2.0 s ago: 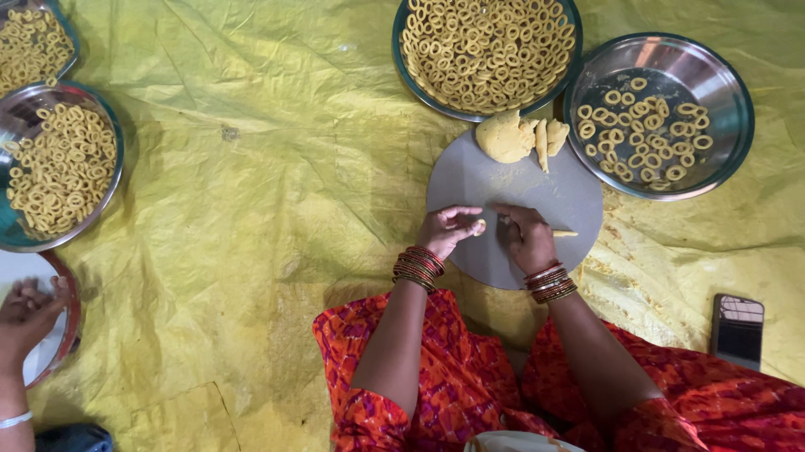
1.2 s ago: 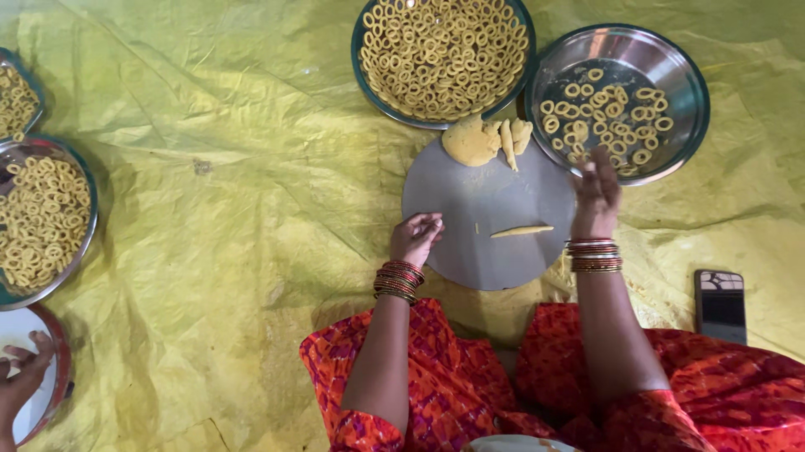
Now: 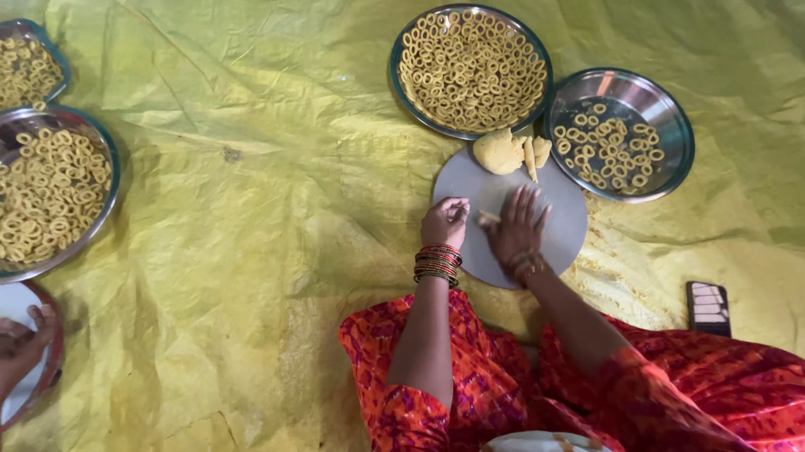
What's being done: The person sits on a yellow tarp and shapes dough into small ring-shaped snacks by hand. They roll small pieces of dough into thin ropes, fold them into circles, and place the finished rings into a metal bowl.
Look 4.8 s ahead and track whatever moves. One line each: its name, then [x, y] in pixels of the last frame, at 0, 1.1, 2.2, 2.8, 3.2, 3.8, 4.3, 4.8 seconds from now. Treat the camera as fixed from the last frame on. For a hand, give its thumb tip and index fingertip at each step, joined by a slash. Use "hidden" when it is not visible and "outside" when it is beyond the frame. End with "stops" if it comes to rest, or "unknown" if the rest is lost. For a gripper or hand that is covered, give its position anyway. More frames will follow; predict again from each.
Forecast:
thin dough rope: [496, 220] [492, 252] [506, 216] [510, 212] [512, 219] [515, 228] [510, 248] [521, 232]
right hand: [481, 216]/[517, 187] [469, 289]/[491, 245] [474, 216]/[505, 185] [483, 212]/[518, 181] [486, 230]/[517, 197] [492, 249]/[526, 215] [480, 292]/[511, 253] [477, 217]/[510, 185]

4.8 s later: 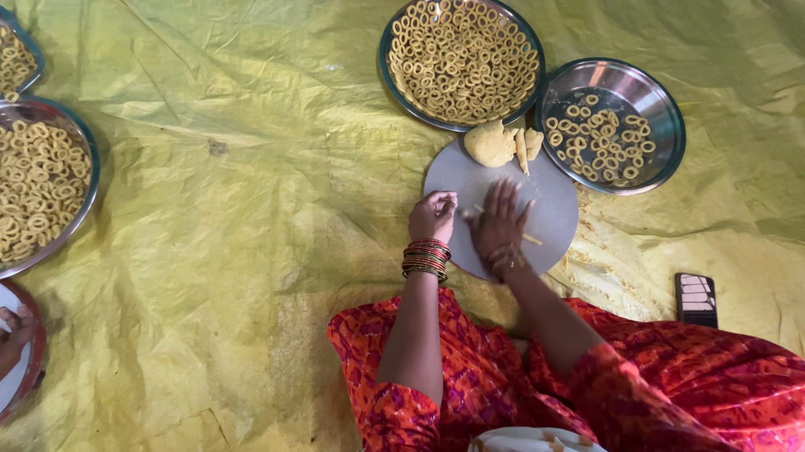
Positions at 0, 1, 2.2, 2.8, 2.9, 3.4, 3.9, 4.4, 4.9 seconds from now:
thin dough rope: [508, 226] [508, 236] [497, 251] [504, 250] [496, 252] [495, 251] [496, 252] [505, 244] [516, 220]
right hand: [465, 212]/[497, 179] [471, 242]/[501, 208] [468, 282]/[494, 245] [451, 254]/[466, 217] [451, 262]/[462, 223] [449, 260]/[456, 225] [448, 272]/[457, 229] [454, 247]/[474, 207] [469, 216]/[503, 184]

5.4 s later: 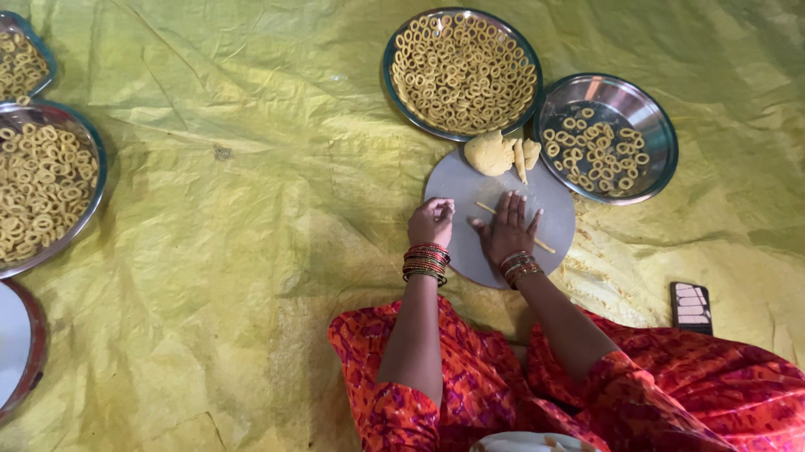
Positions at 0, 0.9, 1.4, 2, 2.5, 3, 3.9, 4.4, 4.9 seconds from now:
thin dough rope: [516, 227] [501, 250] [508, 245] [489, 258] [499, 254] [492, 242] [482, 243] [480, 237] [483, 232]
left hand: [450, 205]/[451, 202] [452, 206]/[452, 204] [455, 211]/[454, 209] [457, 233]/[460, 232] [453, 239]/[459, 232] [443, 229]/[447, 228] [427, 198]/[426, 193] [429, 200]/[429, 196] [432, 202]/[431, 200]
right hand: [473, 219]/[508, 191] [459, 280]/[485, 240] [461, 268]/[491, 230] [521, 285]/[522, 278] [538, 269]/[538, 259] [538, 259]/[536, 246] [440, 285]/[457, 240] [443, 270]/[454, 229] [451, 239]/[478, 200]

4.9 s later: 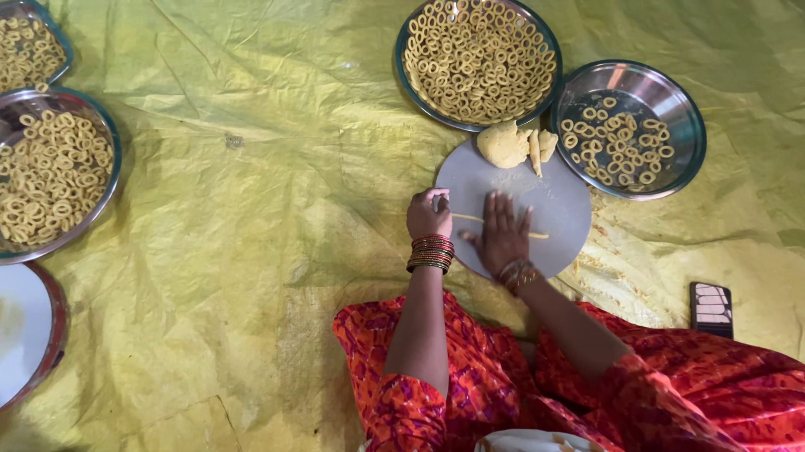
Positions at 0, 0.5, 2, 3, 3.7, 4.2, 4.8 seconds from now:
thin dough rope: [497, 225] [495, 219] [499, 227] [491, 238] [504, 224] [508, 239] [517, 225]
left hand: [445, 194]/[444, 191] [445, 196]/[445, 193] [439, 194]/[441, 189] [453, 211]/[445, 199] [468, 262]/[456, 198] [466, 258]/[435, 227] [462, 248]/[440, 223]
right hand: [464, 231]/[492, 192] [464, 226]/[494, 189] [447, 258]/[464, 213] [485, 269]/[505, 224] [497, 241]/[524, 201] [511, 281]/[527, 232] [508, 256]/[531, 209]

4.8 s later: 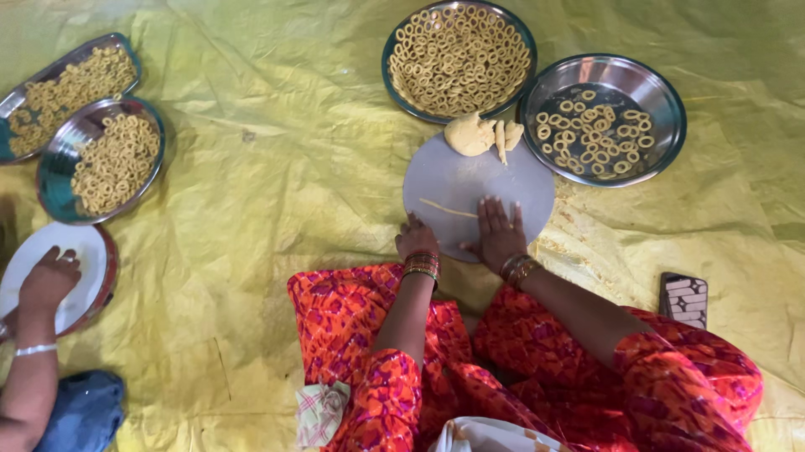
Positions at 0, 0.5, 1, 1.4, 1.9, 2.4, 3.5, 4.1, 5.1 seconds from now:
left hand: [436, 240]/[416, 216] [434, 245]/[412, 214] [443, 258]/[414, 215] [431, 250]/[413, 213] [438, 259]/[415, 221] [436, 257]/[416, 227] [437, 257]/[410, 216] [438, 270]/[419, 263] [462, 293]/[447, 280]
right hand: [460, 244]/[483, 199] [450, 252]/[472, 208] [440, 260]/[465, 215] [446, 273]/[462, 227] [467, 248]/[492, 204] [466, 234]/[495, 194] [466, 265]/[484, 219] [478, 245]/[498, 199] [495, 250]/[501, 206]

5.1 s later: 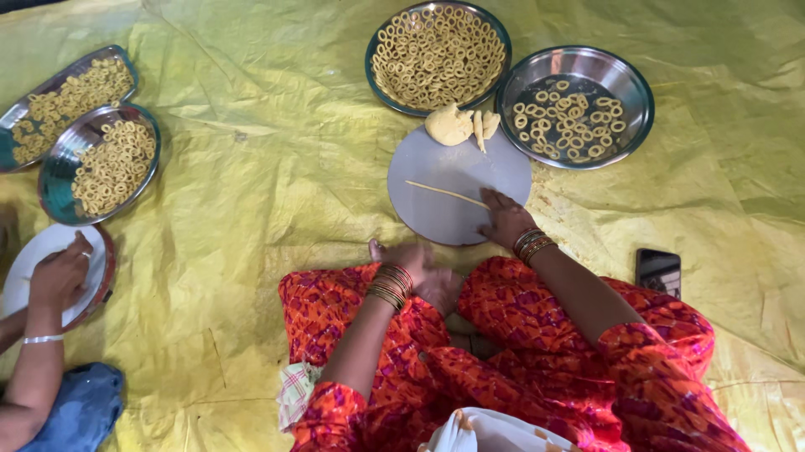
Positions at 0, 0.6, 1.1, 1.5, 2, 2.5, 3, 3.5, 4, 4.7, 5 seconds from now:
thin dough rope: [460, 196] [455, 201] [453, 193] [457, 196] [459, 195] [450, 197] [453, 199] [452, 201] [450, 196] [443, 211] [453, 196]
left hand: [445, 270]/[431, 259] [486, 274]/[455, 291] [453, 334]/[426, 344] [493, 311]/[479, 310] [467, 321]/[463, 309] [377, 334]/[373, 331] [330, 182]/[328, 192] [419, 244]/[422, 251] [426, 202]/[427, 189] [413, 202]/[412, 192] [422, 221]/[420, 216]
right hand: [477, 230]/[482, 187] [466, 234]/[478, 180] [473, 231]/[477, 178] [476, 232]/[483, 180] [475, 230]/[484, 182] [469, 237]/[470, 194] [468, 228]/[473, 196] [455, 228]/[477, 191] [444, 229]/[474, 192] [447, 262]/[472, 221] [456, 225]/[488, 194]

